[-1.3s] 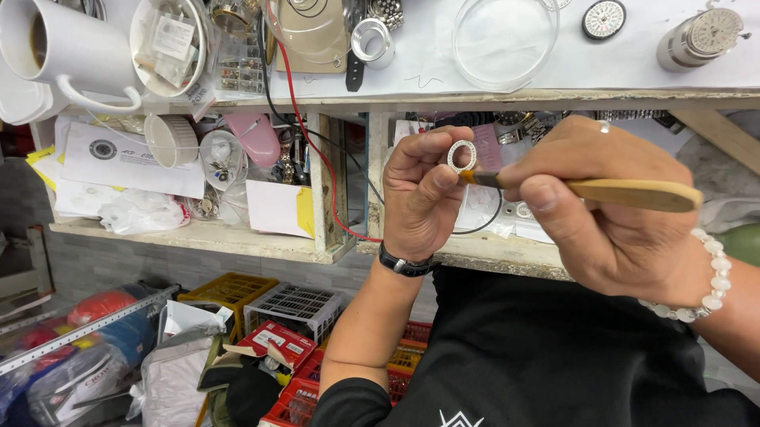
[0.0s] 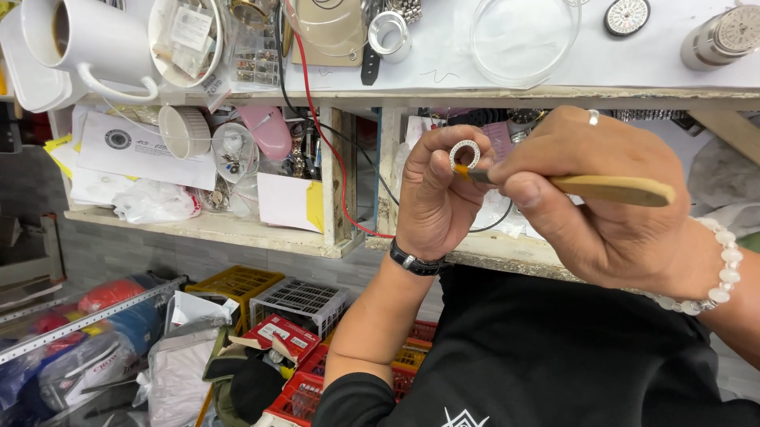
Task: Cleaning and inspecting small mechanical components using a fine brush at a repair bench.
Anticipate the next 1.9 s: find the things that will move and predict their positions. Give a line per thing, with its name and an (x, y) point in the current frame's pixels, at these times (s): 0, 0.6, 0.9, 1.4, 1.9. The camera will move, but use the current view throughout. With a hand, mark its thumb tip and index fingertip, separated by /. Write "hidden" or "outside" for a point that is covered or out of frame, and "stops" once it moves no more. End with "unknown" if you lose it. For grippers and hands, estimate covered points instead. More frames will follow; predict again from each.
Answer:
small white ring-shaped watch part: (464, 154) (472, 154) (471, 154) (500, 157) (487, 164)
fine brush with wooden handle: (568, 184) (573, 187) (585, 179) (587, 142) (571, 137)
left hand: (441, 159)/(464, 138) (451, 160)/(470, 139) (453, 160)/(469, 138) (511, 164)/(470, 125) (464, 186)/(458, 140)
right hand: (522, 182)/(499, 171) (528, 178)/(508, 161) (540, 170)/(522, 162) (516, 155)/(540, 132) (503, 155)/(532, 129)

